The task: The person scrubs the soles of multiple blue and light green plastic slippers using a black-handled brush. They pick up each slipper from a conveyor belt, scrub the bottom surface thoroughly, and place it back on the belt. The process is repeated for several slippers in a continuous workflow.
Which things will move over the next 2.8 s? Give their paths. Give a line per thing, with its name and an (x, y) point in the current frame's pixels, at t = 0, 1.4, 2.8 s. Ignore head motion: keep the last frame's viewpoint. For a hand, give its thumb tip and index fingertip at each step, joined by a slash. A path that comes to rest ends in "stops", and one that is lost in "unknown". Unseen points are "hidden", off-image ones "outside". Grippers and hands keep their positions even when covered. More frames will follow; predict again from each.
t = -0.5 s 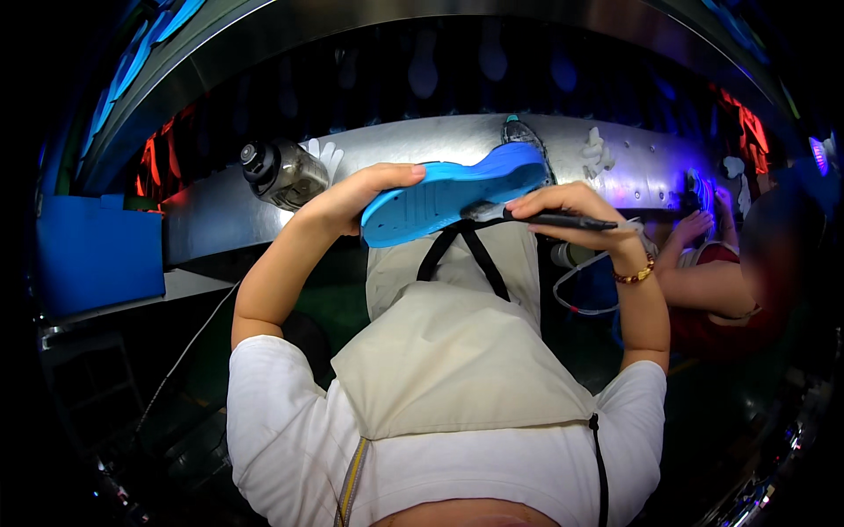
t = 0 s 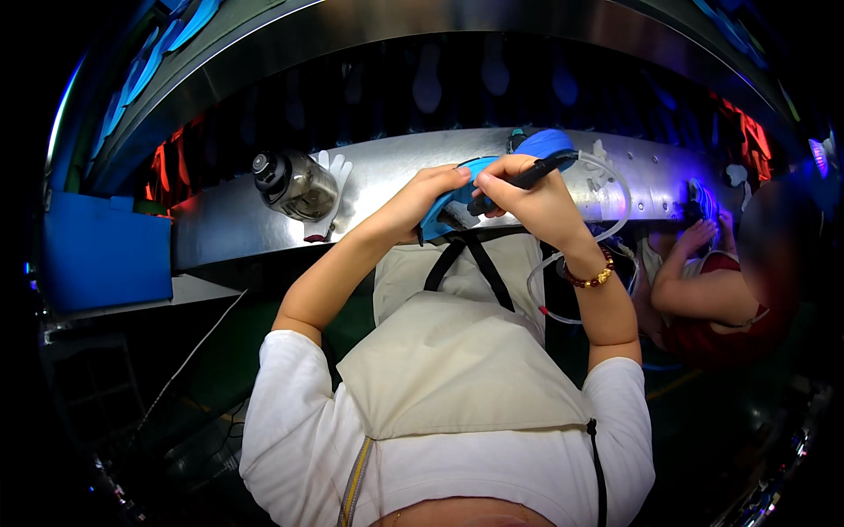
blue slipper sole: (483, 175) (468, 172) outside
black-handled brush: (517, 182) (545, 138) (589, 196)
left hand: (465, 170)/(475, 189) (439, 160)/(461, 171) outside
right hand: (481, 182)/(475, 187) (532, 121)/(526, 130) (620, 199)/(599, 189)

